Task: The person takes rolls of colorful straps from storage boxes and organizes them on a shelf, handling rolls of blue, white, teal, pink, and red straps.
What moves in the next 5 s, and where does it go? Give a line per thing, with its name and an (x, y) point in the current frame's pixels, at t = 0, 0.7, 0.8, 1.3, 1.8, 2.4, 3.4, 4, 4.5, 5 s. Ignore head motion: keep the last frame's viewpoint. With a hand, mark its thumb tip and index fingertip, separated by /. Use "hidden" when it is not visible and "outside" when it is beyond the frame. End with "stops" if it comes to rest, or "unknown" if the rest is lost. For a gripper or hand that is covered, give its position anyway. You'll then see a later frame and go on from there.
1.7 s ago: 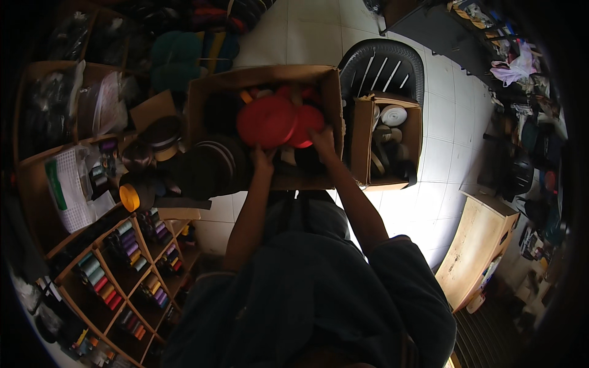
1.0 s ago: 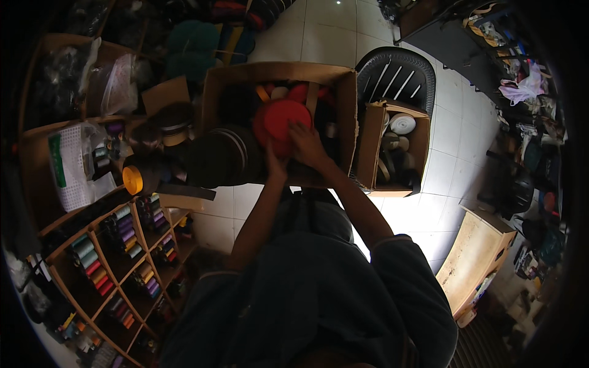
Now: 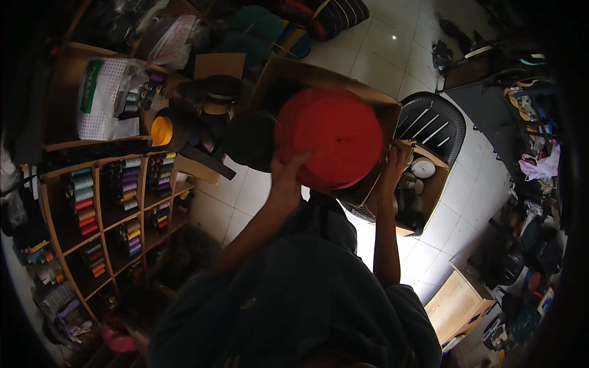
stack of red strap rolls: (331, 138) (240, 129) stops
large red strap roll: (344, 111) (344, 111) (344, 111) (344, 111) (344, 111) (344, 111) (347, 120) (348, 117) (346, 110) (362, 128)
small red strap roll: hidden (340, 107) (340, 107) (340, 107) (340, 107) (340, 107) (344, 115) (343, 113) (344, 108) (368, 123)
tan strap: (352, 118) (352, 118) (352, 118) (352, 118) (347, 119) (300, 147) (306, 146) stops
left hand: (309, 153)/(295, 137) (216, 148)/(213, 137) (216, 149)/(213, 140) (215, 157)/(213, 148) (214, 157)/(211, 145) (214, 156)/(208, 144) (212, 187)/(216, 180) (229, 194)/(234, 189) (209, 188)/(215, 181) (205, 159)/(209, 149)
right hand: (390, 148)/(390, 141) (351, 133)/(353, 130) (349, 135)/(353, 131) (334, 136)/(363, 122) (334, 127)/(362, 120) (303, 171)/(310, 152) (357, 119)/(365, 114) (350, 119)/(356, 109) (345, 125)/(362, 112) (373, 151)/(392, 138)

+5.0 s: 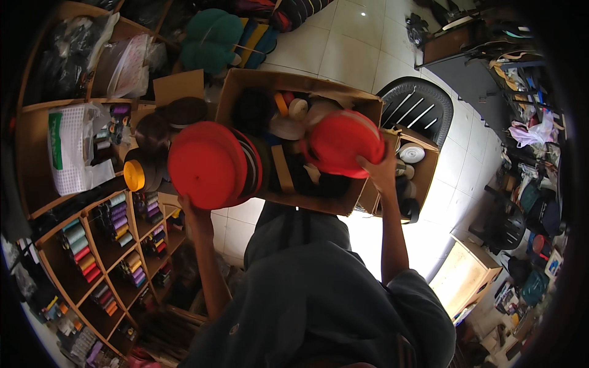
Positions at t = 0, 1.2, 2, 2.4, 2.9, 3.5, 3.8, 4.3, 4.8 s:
large red strap roll: (341, 152) (327, 195) (352, 224) (355, 229) (322, 239) (376, 307) (390, 340) (425, 349) (483, 319)
small red strap roll: (348, 140) (331, 180) (352, 199) (360, 205) (341, 216) (382, 289) (391, 327) (419, 337) (475, 314)
left hand: (182, 196)/(185, 181) (168, 207)/(154, 199) (302, 171)/(304, 155) (312, 183)/(314, 165) (297, 185)/(306, 173) (353, 231)/(357, 221) (383, 278)/(387, 268) (419, 293)/(422, 287) (480, 269)/(478, 268)
right hand: (357, 158)/(376, 139) (345, 187)/(357, 168) (357, 193)/(360, 166) (361, 196)/(359, 174) (349, 211)/(355, 186) (369, 278)/(380, 255) (378, 311)/(389, 296) (400, 319)/(405, 308) (454, 303)/(456, 291)

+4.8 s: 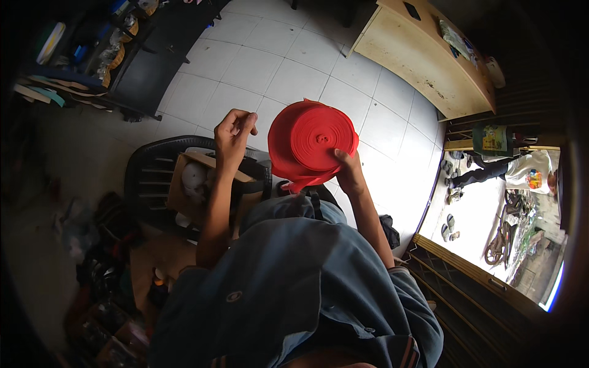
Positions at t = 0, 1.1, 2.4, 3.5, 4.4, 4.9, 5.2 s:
large red strap roll: (296, 150) (202, 8) outside outside outside outside outside
small red strap roll: (321, 138) outside outside outside outside outside outside
left hand: (254, 117)/(255, 119) (163, 17)/(172, 12) unknown
right hand: (338, 151)/(333, 131) outside outside outside outside outside outside

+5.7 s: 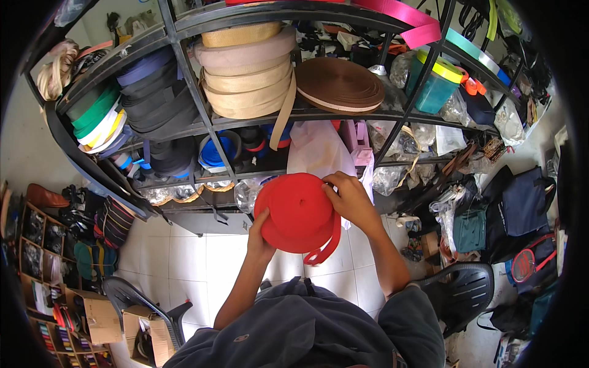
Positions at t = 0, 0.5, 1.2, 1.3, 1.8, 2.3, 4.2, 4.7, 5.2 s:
large red strap roll: (293, 224) (287, 197) (298, 201) (300, 203) (298, 203) (302, 202) outside outside outside
small red strap roll: (301, 204) (292, 177) (306, 186) (309, 187) (318, 189) (322, 187) (364, 211) (351, 216) (342, 208)
left hand: (265, 209)/(275, 200) (259, 186)/(266, 176) (277, 195)/(283, 185) (281, 199)/(285, 188) (289, 204)/(290, 192) (291, 205)/(291, 192) outside outside (286, 5)/outside
right hand: (323, 187)/(324, 179) (323, 174)/(329, 161) (322, 193)/(338, 176) (326, 195)/(341, 179) (342, 197)/(349, 186) (348, 200)/(354, 185) (388, 208)/(379, 198) (376, 211)/(367, 202) (370, 202)/(362, 190)

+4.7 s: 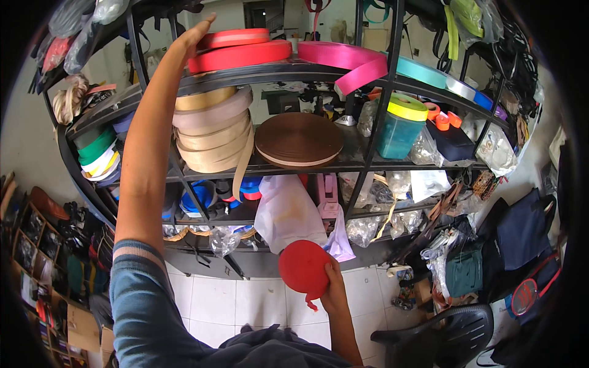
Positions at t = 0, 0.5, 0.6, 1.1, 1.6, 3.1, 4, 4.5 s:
small red strap roll: (305, 267) (293, 258) (288, 257) (247, 274) (246, 257) (192, 238) (213, 227) (237, 185)
left hand: (216, 14)/(211, 30) (215, 76)/(213, 59) (236, 173)/(240, 154) (242, 264)/(244, 256) (221, 258)/(228, 248) (164, 232)/(175, 230) (199, 204)/(207, 206) (200, 165)/(214, 159)
right hand: (329, 263)/(323, 254) (320, 254)/(316, 242) (314, 252)/(312, 237) (281, 270)/(281, 257) (261, 265)/(268, 247) (209, 248)/(215, 239) (231, 233)/(243, 218) (253, 192)/(270, 166)

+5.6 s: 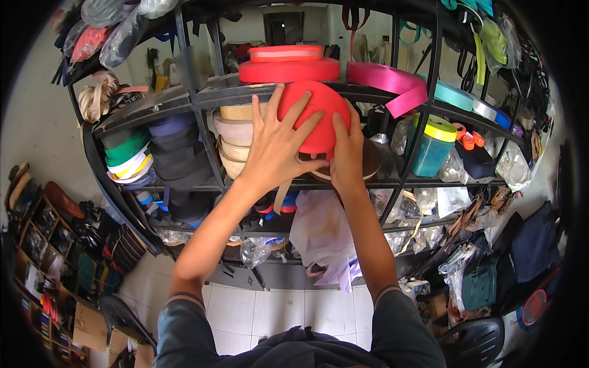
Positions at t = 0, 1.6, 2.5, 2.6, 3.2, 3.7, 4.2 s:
small red strap roll: (313, 116) (295, 38) hidden hidden hidden hidden hidden
left hand: (318, 164)/(320, 116) (290, 37)/(291, 31) outside/(176, 366) outside outside outside unknown
right hand: (338, 114)/(339, 102) (363, 144)/(349, 130) (203, 307)/(204, 313) (185, 322)/(184, 325) outside outside unknown

